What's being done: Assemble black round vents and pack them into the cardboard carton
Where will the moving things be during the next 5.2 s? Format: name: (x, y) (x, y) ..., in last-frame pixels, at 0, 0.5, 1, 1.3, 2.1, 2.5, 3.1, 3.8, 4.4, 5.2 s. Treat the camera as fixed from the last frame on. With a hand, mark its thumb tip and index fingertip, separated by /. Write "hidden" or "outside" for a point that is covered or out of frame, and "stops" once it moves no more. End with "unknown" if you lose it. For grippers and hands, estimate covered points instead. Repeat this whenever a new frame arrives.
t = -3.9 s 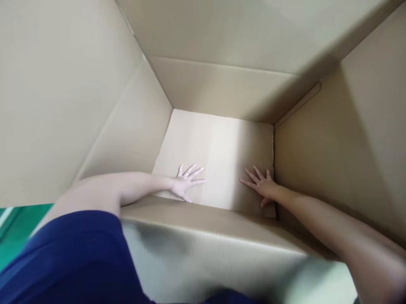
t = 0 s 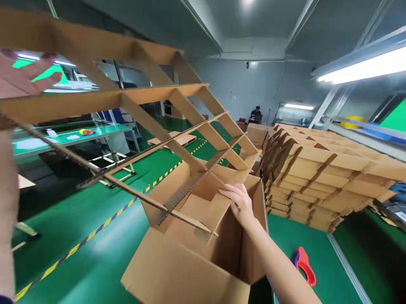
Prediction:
cardboard divider grid: (162, 135) (185, 188) (199, 206) (203, 209) (208, 221) (208, 220) (207, 225) stops
right hand: (229, 196)/(218, 192) (230, 225)/(227, 226) (237, 245)/(239, 242) (236, 251)/(238, 247) (236, 237)/(235, 233) (231, 218)/(231, 216) (221, 211)/(221, 208) (222, 208)/(221, 208) stops

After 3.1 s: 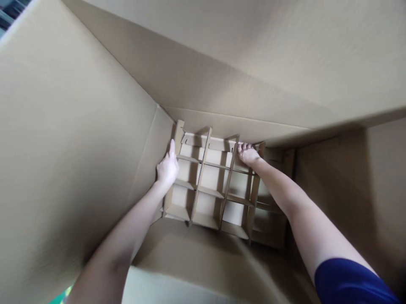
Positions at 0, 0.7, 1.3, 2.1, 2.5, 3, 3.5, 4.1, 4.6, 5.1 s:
left hand: (175, 157)/(170, 142) (211, 161)/(208, 147) (195, 144)/(185, 133) (180, 145)/(178, 130) (183, 148)/(182, 130) (184, 148)/(182, 130) (185, 150)/(181, 130) (187, 147)/(181, 131) (187, 152)/(181, 133) (182, 149)/(182, 132)
right hand: (242, 152)/(240, 145) (246, 150)/(242, 148) (245, 149)/(242, 149) (246, 149)/(242, 148) (246, 150)/(243, 144) (206, 161)/(206, 148) (219, 160)/(226, 146) (248, 161)/(256, 152) (272, 166)/(285, 162) (271, 168)/(287, 162)

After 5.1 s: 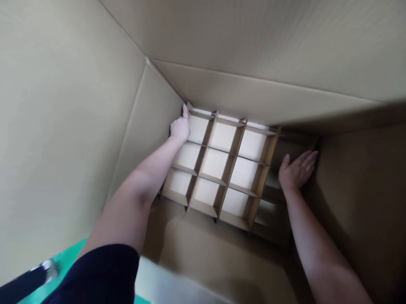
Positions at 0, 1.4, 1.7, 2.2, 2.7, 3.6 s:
cardboard divider grid: (232, 171) (233, 170) (234, 170) (236, 168) (238, 166) (239, 193)
left hand: (182, 126)/(182, 105) (185, 120)/(183, 103) (183, 121)/(183, 102) (189, 122)/(188, 105) (191, 139)/(188, 126) outside/(266, 298)
right hand: (285, 157)/(309, 151) (222, 129)/(222, 116) (204, 120)/(199, 117) (200, 128)/(202, 113) (196, 171)/(196, 153) outside

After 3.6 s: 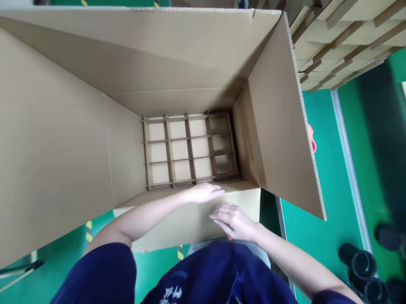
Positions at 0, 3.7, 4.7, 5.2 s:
left hand: (222, 194)/(222, 192) (380, 217)/(368, 195) (371, 214)/(366, 199) (365, 211)/(365, 198)
right hand: (215, 223)/(209, 221) (309, 276)/(306, 271) (312, 279)/(313, 276) unknown

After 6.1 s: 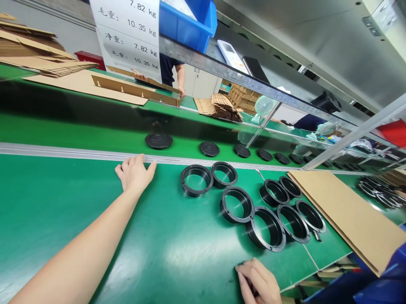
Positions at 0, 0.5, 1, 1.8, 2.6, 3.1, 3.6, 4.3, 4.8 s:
black round vent cover: (159, 141) (159, 141) (159, 141) (159, 141) (159, 141) (159, 141) (159, 141) (144, 143) (152, 158)
left hand: (153, 162)/(143, 156) (154, 162)/(143, 156) (154, 162)/(143, 156) (154, 162)/(143, 156) (154, 163)/(143, 156) (154, 165)/(144, 157) (151, 164)/(137, 155) (144, 163)/(130, 153) (127, 157)/(117, 154)

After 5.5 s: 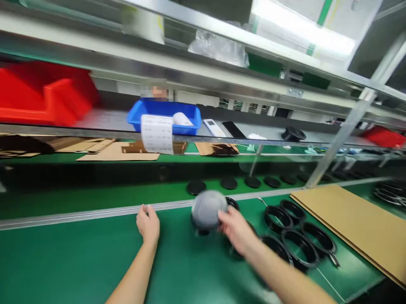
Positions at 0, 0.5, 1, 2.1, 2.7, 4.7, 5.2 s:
black round vent cover: (209, 210) (255, 156) (237, 163) (185, 287) (184, 293) (361, 188) (331, 188)
left hand: (150, 208)/(144, 206) (155, 204)/(149, 202) (156, 204)/(150, 202) (156, 204)/(151, 203) stops
right hand: (215, 211)/(216, 211) (257, 149)/(254, 152) (240, 157)/(243, 162) (204, 292)/(196, 284) (206, 288)/(196, 283) (367, 185)/(381, 185) unknown

